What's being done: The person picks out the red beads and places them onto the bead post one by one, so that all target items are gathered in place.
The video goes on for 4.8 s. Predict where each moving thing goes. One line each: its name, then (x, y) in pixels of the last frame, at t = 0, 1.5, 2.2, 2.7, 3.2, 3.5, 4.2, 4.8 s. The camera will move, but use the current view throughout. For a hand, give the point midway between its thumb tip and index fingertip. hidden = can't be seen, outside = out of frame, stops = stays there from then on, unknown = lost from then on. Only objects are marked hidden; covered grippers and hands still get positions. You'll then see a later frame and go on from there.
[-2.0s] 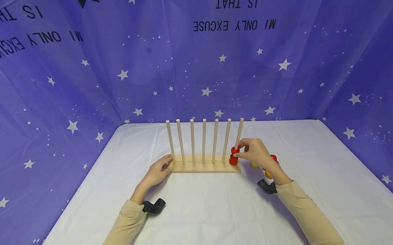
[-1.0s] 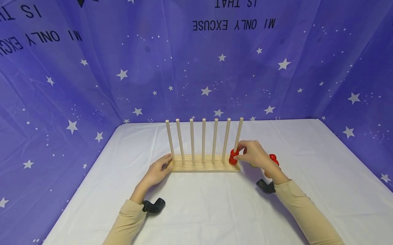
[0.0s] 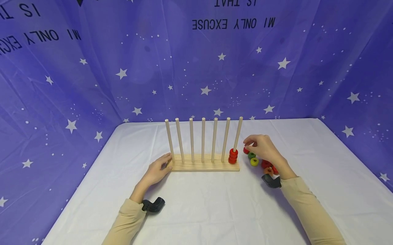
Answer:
red wooden bead: (246, 150) (246, 150) (245, 150) (245, 150) (245, 148) (245, 145) (246, 137) (247, 131)
right hand: (245, 146) (247, 148) (245, 151) (245, 151) (245, 149) (245, 146) (245, 138) (246, 131)

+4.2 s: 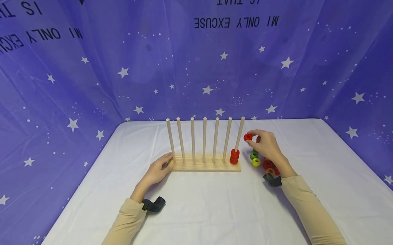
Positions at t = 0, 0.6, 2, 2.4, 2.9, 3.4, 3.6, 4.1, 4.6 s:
red wooden bead: (248, 137) (249, 131) (251, 113) (247, 112) (243, 117) (243, 118) (242, 119) (241, 123) (240, 129)
right hand: (247, 138) (248, 131) (251, 113) (246, 113) (242, 117) (241, 119) (241, 119) (240, 123) (238, 131)

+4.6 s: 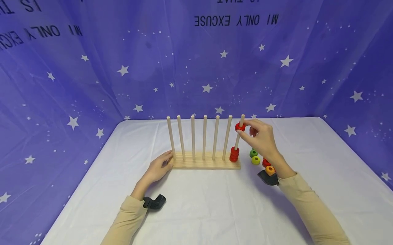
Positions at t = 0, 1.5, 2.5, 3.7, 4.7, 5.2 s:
red wooden bead: (240, 127) (237, 142) (236, 146) stops
right hand: (238, 129) (235, 145) (236, 149) (243, 149) (263, 148) (270, 150)

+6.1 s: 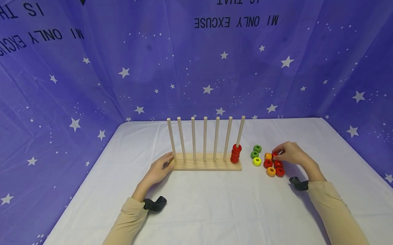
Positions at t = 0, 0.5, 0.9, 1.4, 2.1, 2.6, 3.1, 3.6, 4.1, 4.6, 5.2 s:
red wooden bead: (275, 155) (276, 155) (275, 153) (274, 148) (271, 140) (267, 136) (264, 132) (260, 128) (258, 123) (255, 118) (250, 113)
right hand: (273, 158) (272, 158) (272, 155) (273, 148) (271, 142) (267, 138) (264, 134) (260, 131) (259, 126) (256, 119) (250, 114)

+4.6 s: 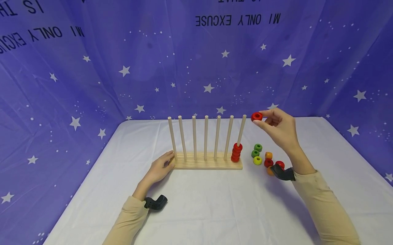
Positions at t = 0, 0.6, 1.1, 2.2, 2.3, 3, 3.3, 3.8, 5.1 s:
red wooden bead: (257, 117) (251, 112) (247, 112) (244, 119) (244, 120) (243, 125) (242, 127) (241, 132) (239, 139)
right hand: (257, 118) (251, 113) (247, 113) (244, 121) (243, 122) (243, 127) (243, 128) (241, 134) (240, 141)

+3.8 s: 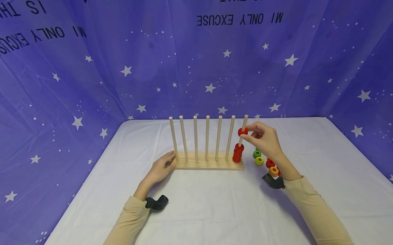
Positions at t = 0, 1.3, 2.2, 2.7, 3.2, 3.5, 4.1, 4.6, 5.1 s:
red wooden bead: (243, 132) (241, 139) (240, 142) stops
right hand: (243, 134) (241, 141) (241, 145) (241, 146) (242, 146) (244, 147) (246, 148) (254, 151) (263, 155)

